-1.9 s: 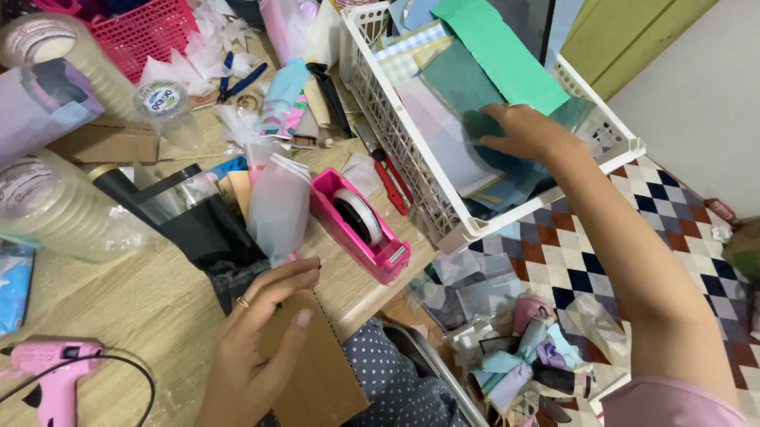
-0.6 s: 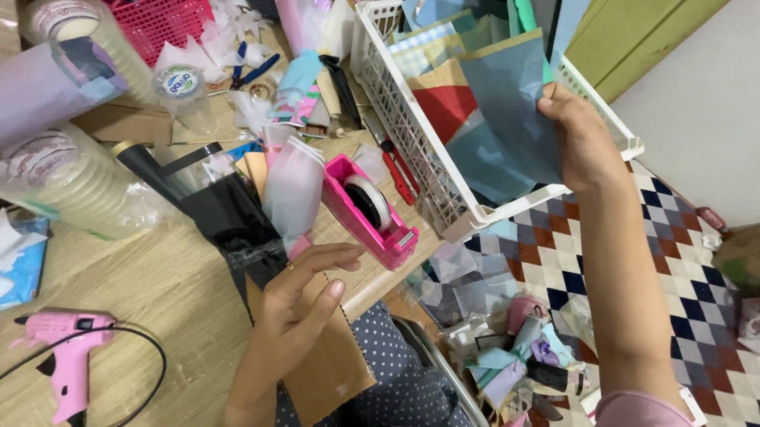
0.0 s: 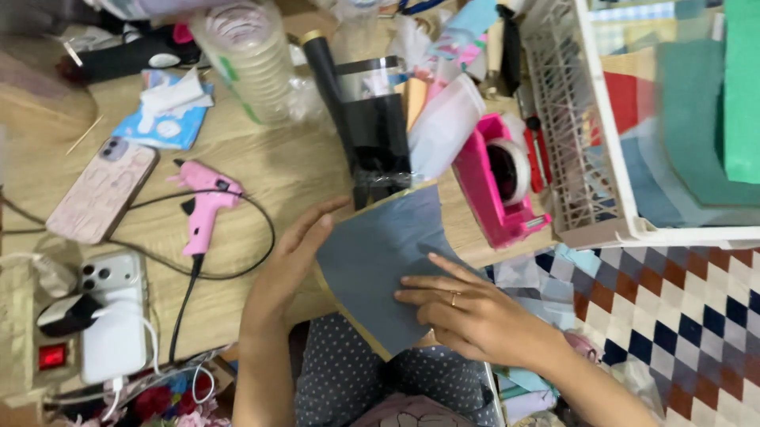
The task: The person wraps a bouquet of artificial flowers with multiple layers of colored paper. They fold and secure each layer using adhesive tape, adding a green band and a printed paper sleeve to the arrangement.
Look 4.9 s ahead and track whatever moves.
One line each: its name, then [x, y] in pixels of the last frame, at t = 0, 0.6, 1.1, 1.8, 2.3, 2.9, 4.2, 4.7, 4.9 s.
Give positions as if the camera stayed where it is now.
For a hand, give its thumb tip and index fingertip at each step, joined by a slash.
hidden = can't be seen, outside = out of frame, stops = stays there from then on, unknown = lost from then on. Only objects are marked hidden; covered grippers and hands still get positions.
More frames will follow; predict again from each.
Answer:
blue-gray paper sheet with gold border: [382, 267] [390, 244] [417, 236] [408, 240] [403, 227] [396, 227] [393, 230] stops
paper-wrapped bouquet with cardboard base: [382, 148] [382, 148] [382, 148] [382, 148] [382, 148] [388, 165] [387, 170] stops
left hand: [330, 216]/[351, 199] [331, 253]/[307, 202] [428, 294]/[409, 238] [398, 249]/[389, 212] [390, 231]/[393, 193] [385, 230]/[374, 187] [392, 232]/[357, 192] [384, 234]/[355, 194] [381, 232]/[353, 193]
right hand: [419, 337]/[421, 326] [453, 240]/[449, 255] [456, 232]/[453, 248] [456, 227]/[432, 210] [393, 232]/[395, 188] [414, 226]/[410, 186] [398, 231]/[429, 186] stops

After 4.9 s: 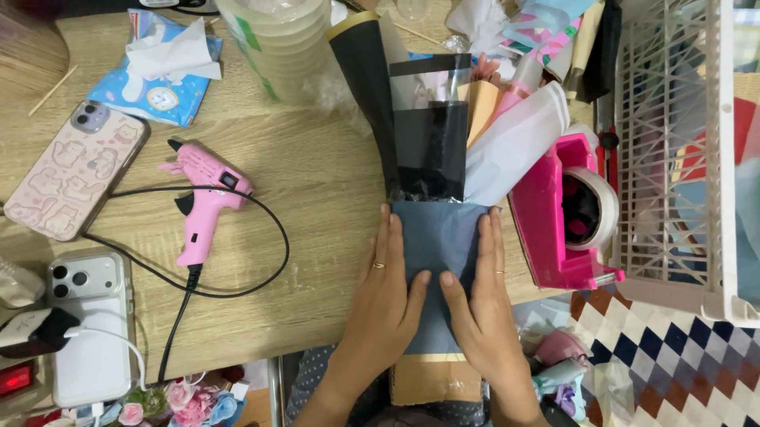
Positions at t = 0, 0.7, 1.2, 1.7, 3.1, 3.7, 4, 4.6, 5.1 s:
blue-gray paper sheet with gold border: [437, 273] [439, 289] [429, 343] [415, 417] outside outside outside outside outside
paper-wrapped bouquet with cardboard base: [435, 190] [437, 200] [425, 257] [427, 343] [394, 358] [399, 372] [397, 363] [405, 376] [406, 400]
left hand: [426, 273]/[395, 217] [414, 278]/[381, 218] [407, 329]/[370, 257] [370, 358]/[374, 305] [413, 422]/[320, 343] outside/[320, 346] outside/[328, 334] outside/[320, 358] outside/[326, 368]
right hand: [447, 272]/[489, 214] [479, 272]/[496, 219] [470, 345]/[495, 269] outside outside/[475, 391] [424, 420]/[471, 402] [426, 409]/[468, 388] outside/[484, 416] outside/[477, 385]

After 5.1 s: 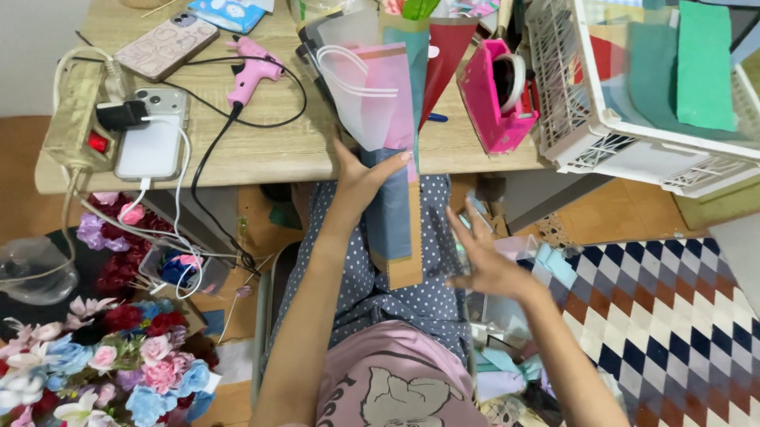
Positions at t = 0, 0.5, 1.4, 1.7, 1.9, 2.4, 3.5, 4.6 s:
right hand: [444, 292]/[443, 208] [512, 109]/[520, 116] [536, 125]/[533, 124] [513, 142]/[503, 150] [508, 154]/[507, 157] [516, 135]/[525, 137] [406, 188]/[408, 195] [399, 215]/[414, 248]

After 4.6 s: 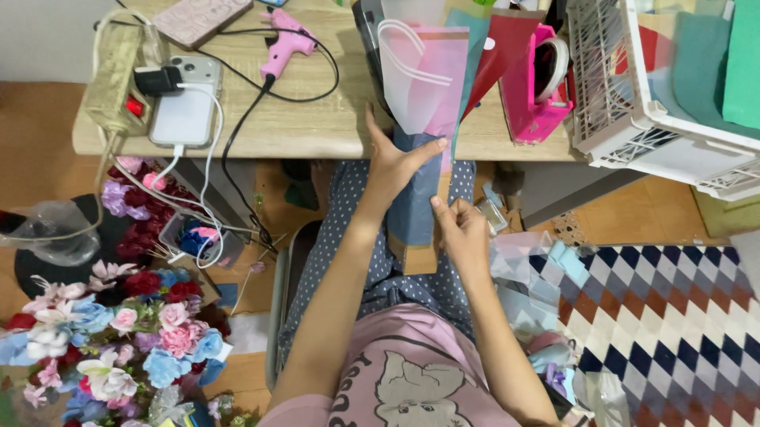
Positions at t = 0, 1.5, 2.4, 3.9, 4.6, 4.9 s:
blue-gray paper sheet with gold border: [416, 199] [420, 198] [420, 185] [420, 172] [431, 179] [434, 179]
paper-wrapped bouquet with cardboard base: [425, 119] [426, 115] [422, 108] [410, 98] [425, 100] [426, 99]
left hand: [450, 145]/[365, 105] [453, 144]/[361, 109] [448, 136]/[362, 107] [411, 165]/[404, 127] [433, 152]/[399, 137] [430, 150]/[408, 141]
right hand: [432, 199]/[444, 233] [440, 157]/[466, 178] [408, 221]/[449, 174] [426, 187]/[428, 157] [429, 206]/[440, 157] [433, 208]/[443, 168]

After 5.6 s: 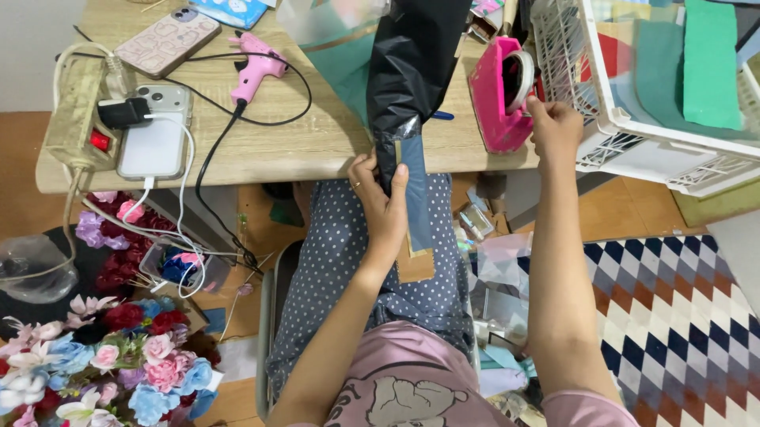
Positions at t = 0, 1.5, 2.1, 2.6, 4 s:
blue-gray paper sheet with gold border: [414, 196] [419, 190] [419, 191] [419, 192] [422, 180]
right hand: [534, 101]/[533, 112] [538, 139]/[536, 140] [568, 126]/[567, 126] [549, 135]/[554, 143] [416, 196]/[417, 207]

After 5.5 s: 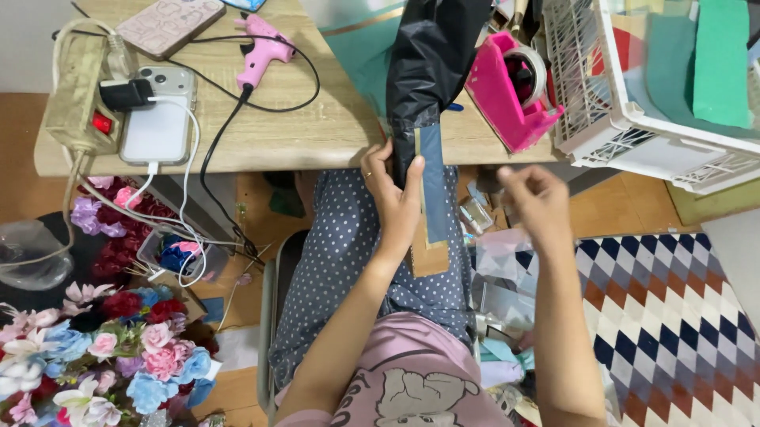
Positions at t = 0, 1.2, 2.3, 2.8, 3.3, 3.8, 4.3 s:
blue-gray paper sheet with gold border: [432, 185] [435, 183] [430, 188] [429, 190] [429, 190] [396, 200] [392, 215]
paper-wrapped bouquet with cardboard base: [416, 109] [419, 111] [416, 113] [415, 113] [417, 113] [394, 122] [396, 152]
left hand: [420, 157]/[396, 146] [426, 158]/[417, 133] [420, 161]/[388, 133] [417, 161]/[407, 126] [421, 164]/[400, 128] [386, 173]/[360, 144] [349, 176]/[350, 166]
right hand: [502, 169]/[505, 187] [552, 125]/[552, 130] [426, 130]/[425, 92] [418, 126]/[422, 101] [437, 132]/[452, 135] [402, 178]/[415, 161] [404, 259]/[423, 226]

